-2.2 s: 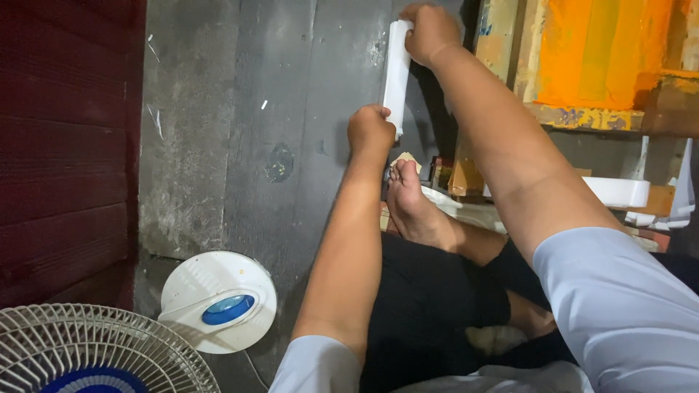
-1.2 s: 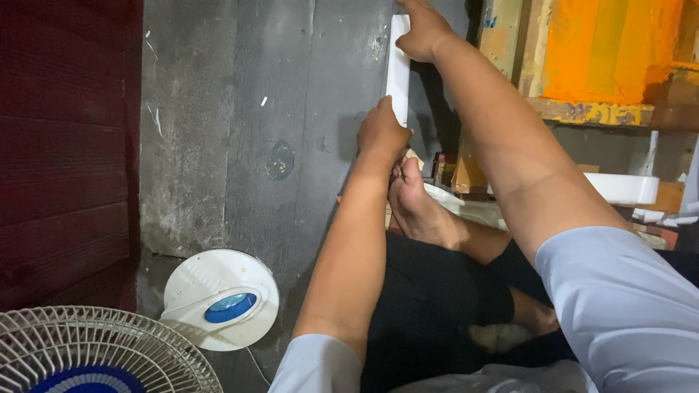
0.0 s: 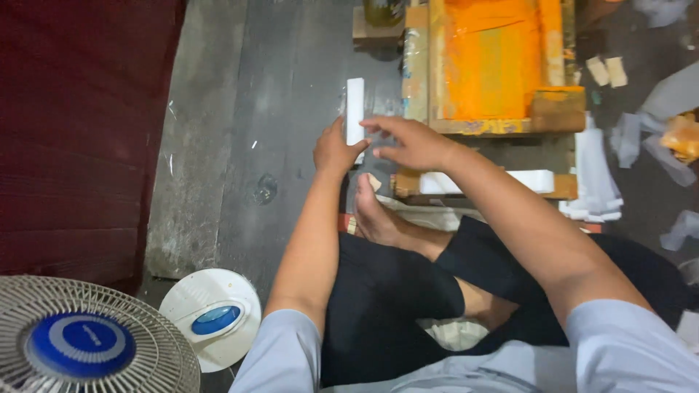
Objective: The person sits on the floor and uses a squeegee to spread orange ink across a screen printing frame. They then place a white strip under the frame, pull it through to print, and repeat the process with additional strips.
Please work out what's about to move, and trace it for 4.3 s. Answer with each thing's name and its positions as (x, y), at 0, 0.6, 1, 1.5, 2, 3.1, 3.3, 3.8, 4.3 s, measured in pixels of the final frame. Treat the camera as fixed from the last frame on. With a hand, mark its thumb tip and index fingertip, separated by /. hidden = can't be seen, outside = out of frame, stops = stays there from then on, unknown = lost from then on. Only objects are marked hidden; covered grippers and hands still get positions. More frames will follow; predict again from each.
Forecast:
thick stack of white strips: (497, 182) (497, 182) (490, 187) (485, 189) (500, 189) (688, 205) stops
single translucent white strip: hidden hidden hidden hidden hidden (484, 152) (507, 151) (503, 162) (515, 168)
left hand: (369, 142)/(341, 118) (440, 195)/(435, 162) (450, 204)/(454, 178) (440, 199)/(443, 175) (445, 197)/(445, 173) (482, 149)/(472, 129) (501, 170)/(482, 133) (490, 215)/(483, 194) (484, 217)/(482, 209)
right hand: (375, 154)/(363, 122) (570, 178)/(561, 161) (526, 193)/(516, 172) (510, 199)/(500, 173) (516, 198)/(507, 177) (501, 192)/(498, 170) (503, 182)/(501, 172) (509, 162)/(503, 152) (545, 130)/(536, 126)

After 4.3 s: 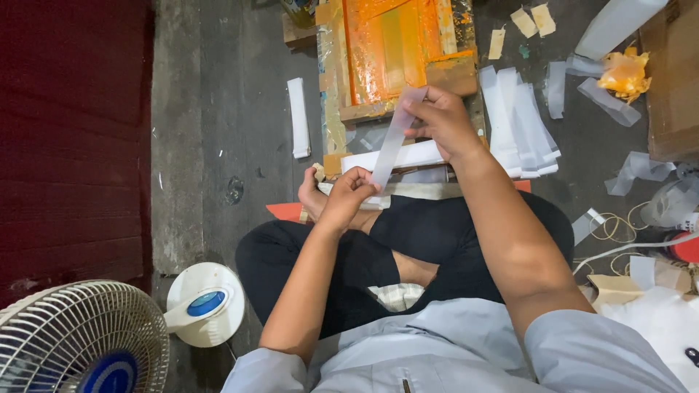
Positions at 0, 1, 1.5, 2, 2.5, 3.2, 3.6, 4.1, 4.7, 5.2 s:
single translucent white strip: (394, 140) (396, 128) (387, 119) (387, 125) (372, 148) (362, 136) (354, 141) (354, 149) (385, 91) (396, 78)
wooden screen printing frame with orange ink: (393, 44) (393, 44) (393, 44) (393, 44) (393, 44) (393, 44) (390, 36) (389, 13) outside outside
wooden squeegee: (451, 75) (451, 75) (451, 75) (451, 75) (451, 75) (451, 75) (450, 60) (449, 28) outside outside
left hand: (380, 187)/(378, 181) (367, 177)/(363, 157) (362, 174)/(354, 154) (360, 178)/(351, 155) (340, 190)/(339, 171) (333, 167)/(331, 146) (334, 161)/(332, 142) (333, 167)/(335, 150) (383, 116)/(377, 94) (402, 97)/(391, 78)
right hand: (404, 102)/(403, 99) (414, 91)/(402, 85) (367, 156)/(362, 140) (368, 155)/(367, 143) (397, 121)/(395, 113) (413, 97)/(417, 67) (434, 95)/(415, 72) (433, 74)/(423, 58) (439, 24)/(413, 28) (427, 27)/(421, 22)

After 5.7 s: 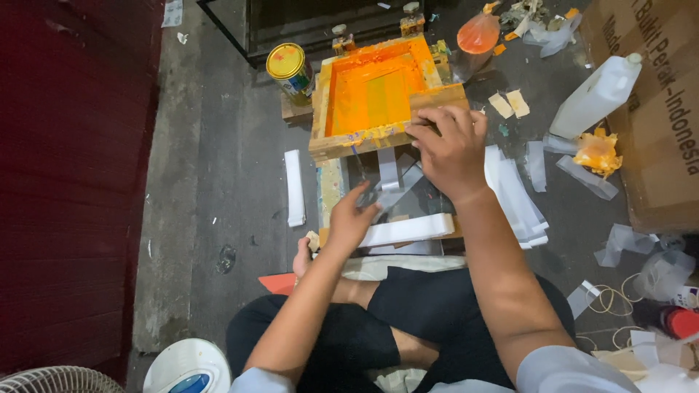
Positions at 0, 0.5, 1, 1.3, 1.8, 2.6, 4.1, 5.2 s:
wooden screen printing frame with orange ink: (377, 96) (376, 112) (381, 123) stops
wooden squeegee: (439, 100) (439, 129) (439, 156) (437, 159) (434, 123) (388, 124) (386, 150) (384, 152)
left hand: (380, 207)/(368, 184) (328, 217)/(319, 197) (338, 220)/(328, 199) (342, 218)/(329, 195) (336, 207)/(326, 188) stops
right hand: (415, 136)/(412, 130) (420, 170)/(410, 141) (413, 187)/(415, 156) (410, 186)/(414, 157) (440, 133)/(426, 131) (389, 132)/(376, 137) (374, 158)/(372, 155) (377, 161)/(372, 159)

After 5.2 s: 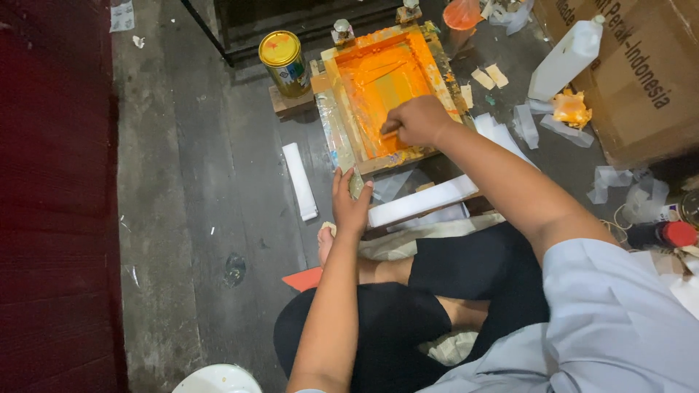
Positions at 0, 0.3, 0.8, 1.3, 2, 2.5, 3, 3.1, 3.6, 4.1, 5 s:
wooden squeegee: (396, 126) (382, 98) (390, 124) (398, 133) (389, 145) (391, 90) (400, 125) (409, 142) (378, 91) (403, 142) (388, 115)
right hand: (402, 130)/(394, 130) (387, 107)/(376, 98) (398, 134)/(382, 126) (407, 137)/(387, 135) (396, 147)/(380, 147) (396, 95)/(393, 100) (408, 140)/(395, 128) (415, 151)/(408, 149) (387, 99)/(373, 94) (411, 150)/(399, 147) (398, 125)/(388, 122)

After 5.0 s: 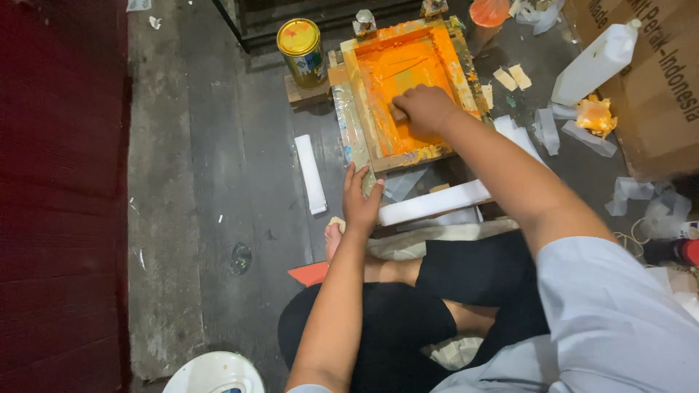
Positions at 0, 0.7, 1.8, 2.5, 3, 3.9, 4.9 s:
wooden squeegee: (405, 111) (396, 87) (400, 91) (419, 114) (413, 117) (408, 112) (410, 112)
right hand: (416, 122)/(405, 119) (404, 105)/(394, 89) (405, 102)/(394, 93) (424, 113)/(413, 113) (416, 127)/(404, 123) (412, 125)/(396, 107) (413, 131)/(398, 106)

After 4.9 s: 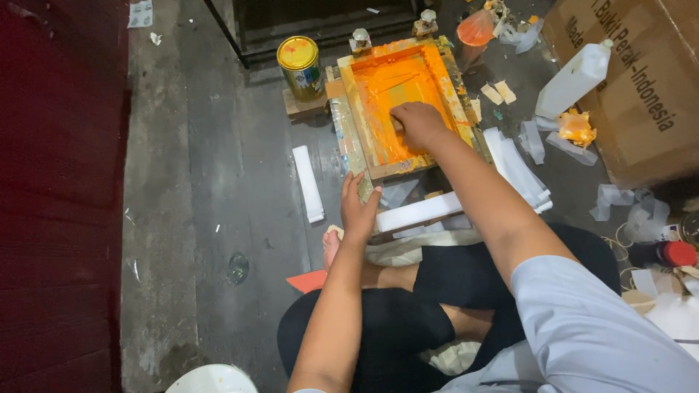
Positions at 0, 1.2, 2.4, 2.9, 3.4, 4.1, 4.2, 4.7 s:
wooden squeegee: (404, 123) (405, 121) (414, 152) (391, 105) (411, 155) (391, 117) (399, 135) (407, 107)
right hand: (407, 141)/(393, 118) (407, 133)/(396, 124) (414, 155)/(410, 157) (394, 116)/(386, 111) (417, 159)/(406, 159) (398, 128)/(388, 122) (405, 145)/(395, 140) (410, 112)/(399, 109)

